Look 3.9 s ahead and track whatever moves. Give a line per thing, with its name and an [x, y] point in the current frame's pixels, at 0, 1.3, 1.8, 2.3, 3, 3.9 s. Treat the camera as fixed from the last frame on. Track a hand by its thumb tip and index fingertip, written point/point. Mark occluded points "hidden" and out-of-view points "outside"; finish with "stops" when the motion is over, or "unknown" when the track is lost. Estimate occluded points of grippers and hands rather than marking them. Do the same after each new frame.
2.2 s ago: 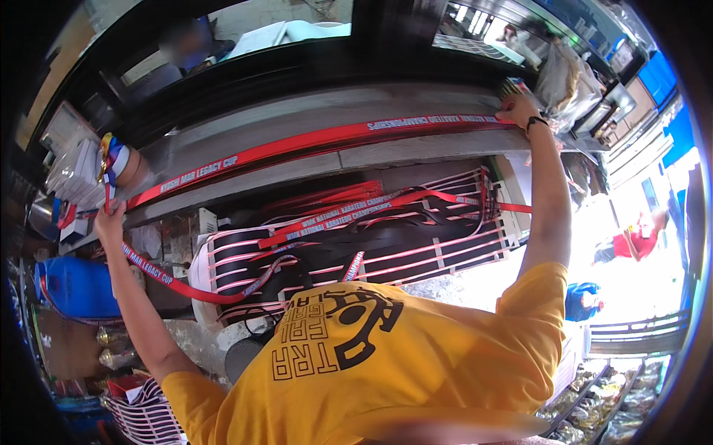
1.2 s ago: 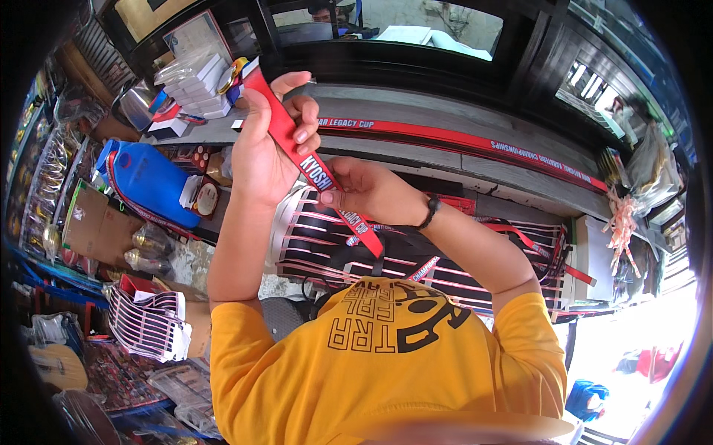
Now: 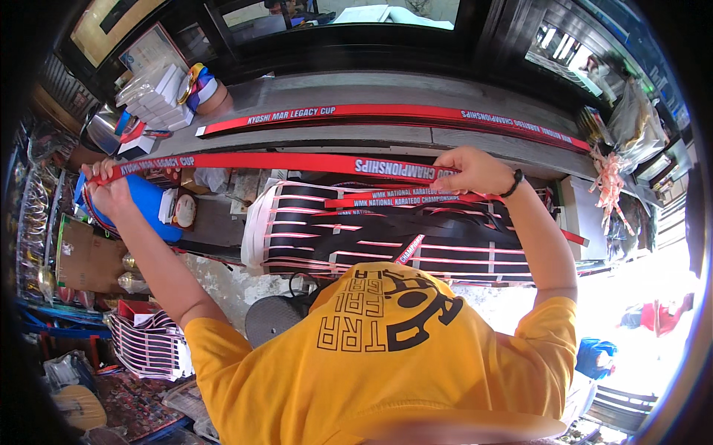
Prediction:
red printed lanyard strap: [284, 161] [385, 98] [393, 114] [395, 117] [379, 117] [390, 117]
left hand: [86, 174]/[86, 168] [170, 116]/[171, 110] [183, 121]/[180, 115] [190, 123]/[187, 121] [193, 130]/[189, 125] [199, 131]/[192, 124]
right hand: [432, 186]/[434, 185] [585, 129]/[586, 129] [577, 139]/[577, 135] [573, 144]/[576, 143] [582, 145]/[584, 143] [592, 146]/[589, 141]

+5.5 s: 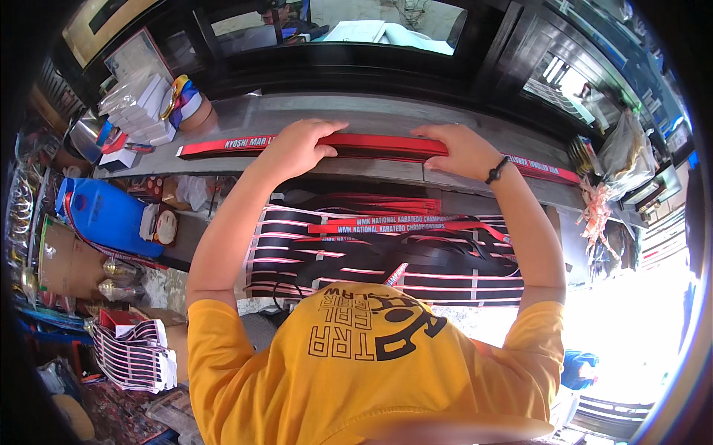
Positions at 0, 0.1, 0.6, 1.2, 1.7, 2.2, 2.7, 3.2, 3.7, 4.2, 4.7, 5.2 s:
stack of red printed lanyard straps: [379, 146] [380, 147] [385, 144] [379, 141] [381, 140] [376, 139] [372, 139] [362, 138] [359, 135] [355, 135] [351, 136] [348, 136]
left hand: [332, 153]/[343, 121] [333, 154]/[345, 127] [228, 158]/[231, 107] [176, 157]/[170, 133] [178, 145]/[174, 124] [307, 143]/[319, 118] [308, 143]/[315, 130] [309, 138]/[307, 133] [308, 136]/[307, 129] [307, 138]/[306, 129] [314, 135]/[308, 132] [314, 134]/[307, 131]
right hand: [429, 163]/[417, 131] [428, 164]/[414, 134] [474, 170]/[467, 134] [463, 153]/[464, 134] [463, 154]/[466, 141] [371, 156]/[362, 134] [339, 133]/[340, 124] [342, 146]/[339, 131] [344, 143]/[339, 131] [343, 136]/[339, 131] stops

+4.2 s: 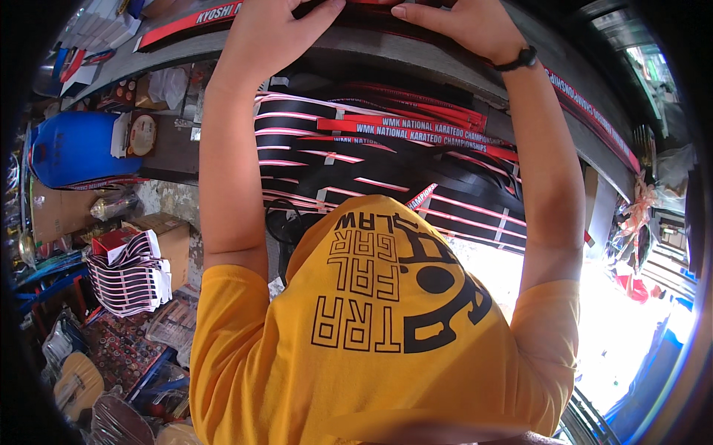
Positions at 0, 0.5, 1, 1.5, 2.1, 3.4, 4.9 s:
stack of red printed lanyard straps: [407, 16] [402, 15] [397, 15] [398, 16] [394, 18] [389, 20] [389, 21]
left hand: [332, 8]/outside [347, 3]/outside [348, 1]/outside [352, 1]/outside outside [343, 7]/outside [352, 10]/outside

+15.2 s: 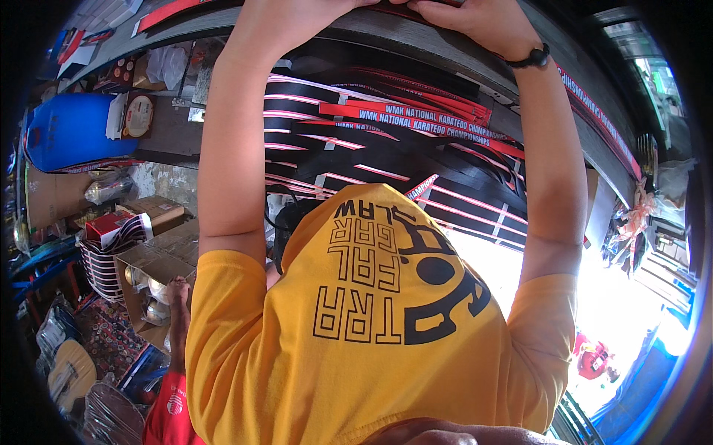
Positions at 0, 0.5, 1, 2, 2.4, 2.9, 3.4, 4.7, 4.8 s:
stack of red printed lanyard straps: [396, 4] [588, 113] [593, 114] [586, 109] [586, 106] [586, 106] [586, 106] [415, 3] [421, 1]
left hand: outside outside outside outside outside outside outside [377, 8]/outside [381, 9]/outside

